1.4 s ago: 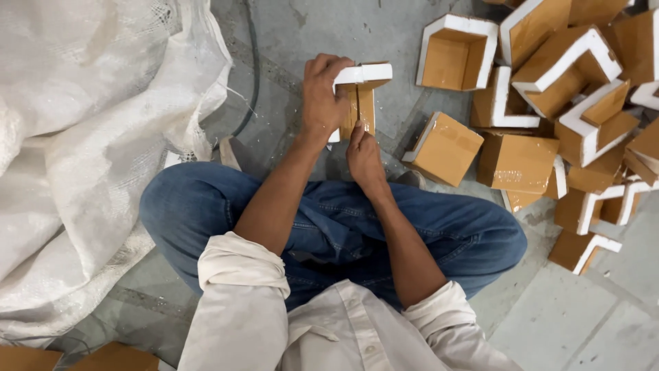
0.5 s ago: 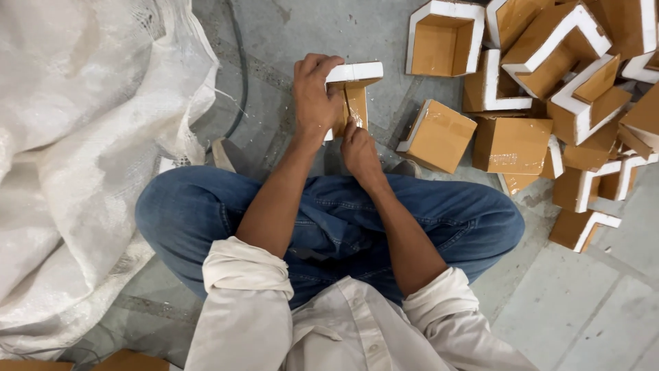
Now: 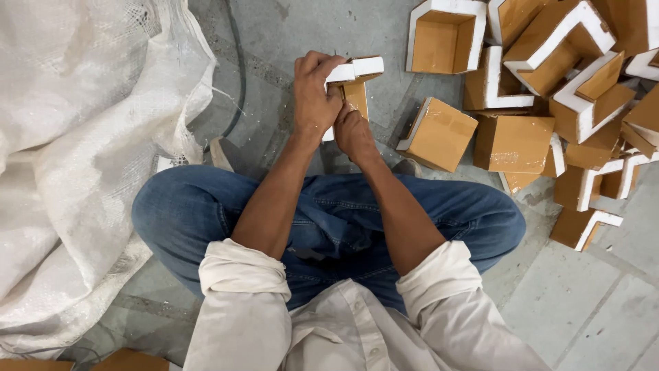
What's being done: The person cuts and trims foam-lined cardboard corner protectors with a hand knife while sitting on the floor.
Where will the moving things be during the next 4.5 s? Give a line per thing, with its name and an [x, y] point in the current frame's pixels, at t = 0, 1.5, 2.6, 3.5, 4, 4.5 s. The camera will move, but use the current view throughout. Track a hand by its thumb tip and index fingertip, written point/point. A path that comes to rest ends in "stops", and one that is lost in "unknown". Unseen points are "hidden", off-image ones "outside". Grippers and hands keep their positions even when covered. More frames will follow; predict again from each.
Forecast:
hand knife with a pale worn handle: [344, 97] [365, 108] stops
foam-lined cardboard corner protector: [345, 91] [357, 108] [337, 110] [333, 102] [327, 97] [359, 96]
L-shaped cardboard and foam strip: hidden hidden [414, 107] [651, 79] [573, 188] [536, 241]
left hand: [328, 89]/[343, 60] [332, 82]/[362, 43] [342, 91]/[353, 53] [320, 90]/[354, 74] [327, 102]/[349, 78] [341, 97]/[372, 74]
right hand: [342, 107]/[344, 119] [386, 101]/[427, 55] [410, 103]/[415, 63] [643, 69]/[627, 59] outside [539, 251]/[554, 247]

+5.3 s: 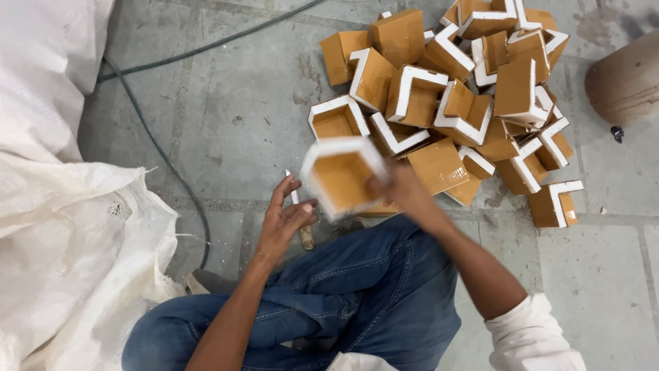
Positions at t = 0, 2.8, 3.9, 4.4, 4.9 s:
hand knife with a pale worn handle: [300, 211] [296, 216] [289, 223] [293, 211] [291, 200]
right hand: [374, 179]/[380, 171] [300, 243]/[312, 225] [308, 233]/[308, 220] [310, 222]/[314, 213] [304, 212]/[314, 204]

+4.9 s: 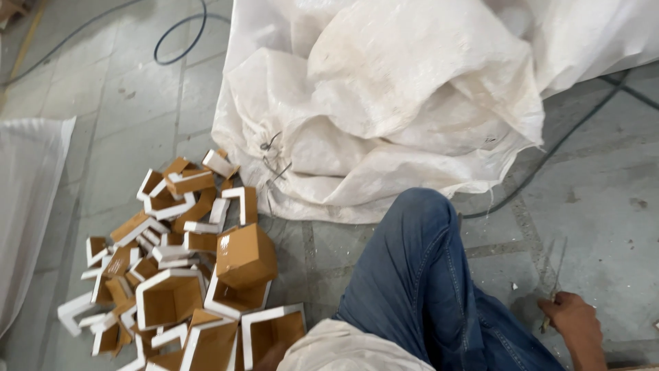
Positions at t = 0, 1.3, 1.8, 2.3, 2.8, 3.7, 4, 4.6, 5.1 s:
hand knife with a pale worn handle: [555, 286] [606, 286] [646, 308] [606, 278] [540, 294] [551, 269] [548, 271] [543, 269] [549, 253]
foam-lined cardboard corner protector: [246, 257] [274, 196] [576, 202] [565, 231] [556, 229] [553, 231] [552, 230] [547, 231] [554, 229]
left hand: outside/[290, 365] [297, 218]/[247, 180] [525, 218]/[599, 204] [522, 252]/[566, 217] [518, 253]/[558, 194] [514, 251]/[552, 193] [512, 251]/[555, 194] [510, 247]/[551, 198] [516, 244]/[550, 195]
right hand: [540, 301]/[550, 311] [586, 301]/[585, 308] [620, 319]/[629, 335] [598, 295]/[605, 297] [553, 285]/[531, 294] [540, 281]/[537, 283] [537, 283]/[537, 287] [531, 281]/[533, 292] [540, 264]/[541, 274]

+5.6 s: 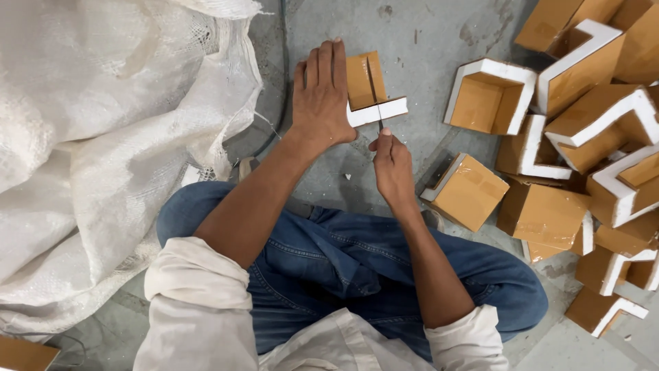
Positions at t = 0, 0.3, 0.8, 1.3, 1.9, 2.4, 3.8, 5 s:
hand knife with a pale worn handle: [379, 115] [378, 117] [380, 147] [377, 128] [377, 145] [376, 151] [369, 128] [430, 141]
foam-lined cardboard corner protector: [366, 90] [366, 90] [369, 92] [370, 90] [373, 92] [371, 98] [375, 90] [388, 112]
left hand: [349, 126]/[336, 41] [345, 127]/[335, 45] [347, 126]/[342, 42] [348, 126]/[345, 47] [352, 127]/[348, 46] [352, 131]/[349, 51] [365, 120]/[356, 59] [373, 133]/[359, 73]
right hand: [386, 129]/[373, 151] [385, 132]/[373, 149] [383, 162]/[376, 182] [379, 133]/[373, 155] [379, 156]/[376, 171] [381, 162]/[373, 173] [367, 145]/[377, 126] [426, 163]/[432, 160]

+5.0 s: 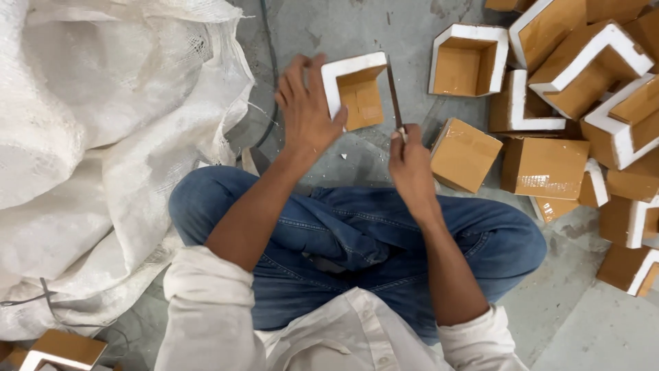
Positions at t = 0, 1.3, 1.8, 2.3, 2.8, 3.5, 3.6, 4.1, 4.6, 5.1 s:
hand knife with a pale worn handle: [397, 113] [357, 107] [351, 84] [344, 86] [346, 88] [354, 105] [356, 104] [355, 104] [354, 111] [352, 119]
foam-lined cardboard corner protector: [355, 91] [343, 97] [342, 94] [336, 92] [337, 93] [342, 98] [342, 97] [344, 99] [343, 92] [343, 102]
left hand: [345, 112]/[323, 58] [331, 89]/[321, 64] [330, 92]/[321, 70] [326, 92]/[318, 70] [326, 90]/[318, 70] [327, 94]/[327, 68] [328, 94]/[327, 69] stops
right hand: [396, 134]/[402, 132] [353, 130]/[359, 133] [348, 116]/[353, 109] [335, 101]/[345, 89] [346, 94]/[345, 114] [354, 130]/[359, 123] [357, 130]/[364, 127] [354, 130]/[361, 122] [341, 104]/[351, 92] [352, 146]/[359, 138]

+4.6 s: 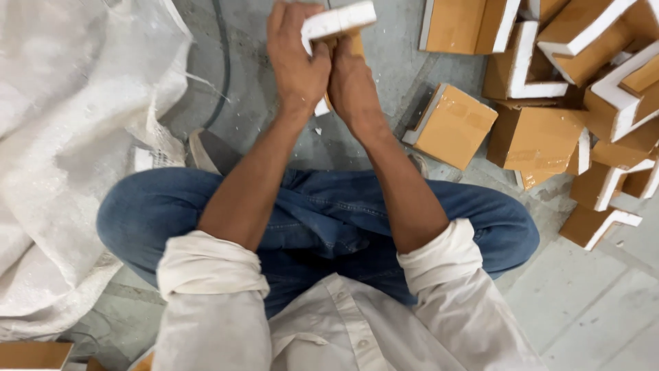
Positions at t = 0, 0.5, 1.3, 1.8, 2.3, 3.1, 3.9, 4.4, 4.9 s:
hand knife with a pale worn handle: [345, 67] [343, 76] [336, 59] [385, 105] [402, 90] [402, 90] [402, 90] [402, 90] hidden
foam-lined cardboard corner protector: [336, 46] [335, 60] [333, 50] [341, 37] [373, 56] [364, 88] [372, 30] [396, 72] [444, 94]
L-shaped cardboard and foam strip: hidden hidden hidden hidden hidden [525, 81] [492, 74] [539, 284] [480, 367]
left hand: [317, 46]/[320, 15] [315, 44]/[321, 12] [309, 35]/[314, 4] [301, 22]/outside [320, 37]/outside [349, 58]/outside [357, 62]/[386, 37] [377, 48]/[371, 8] [423, 79]/[424, 39]
right hand: [330, 58]/[342, 41] [344, 111]/[352, 101] [335, 90]/[343, 75] [396, 131]/[403, 127] [431, 100]/[458, 71] [478, 76]/[474, 57] [451, 73]/[451, 57] [540, 294]/[557, 291] [506, 156]/[568, 112]

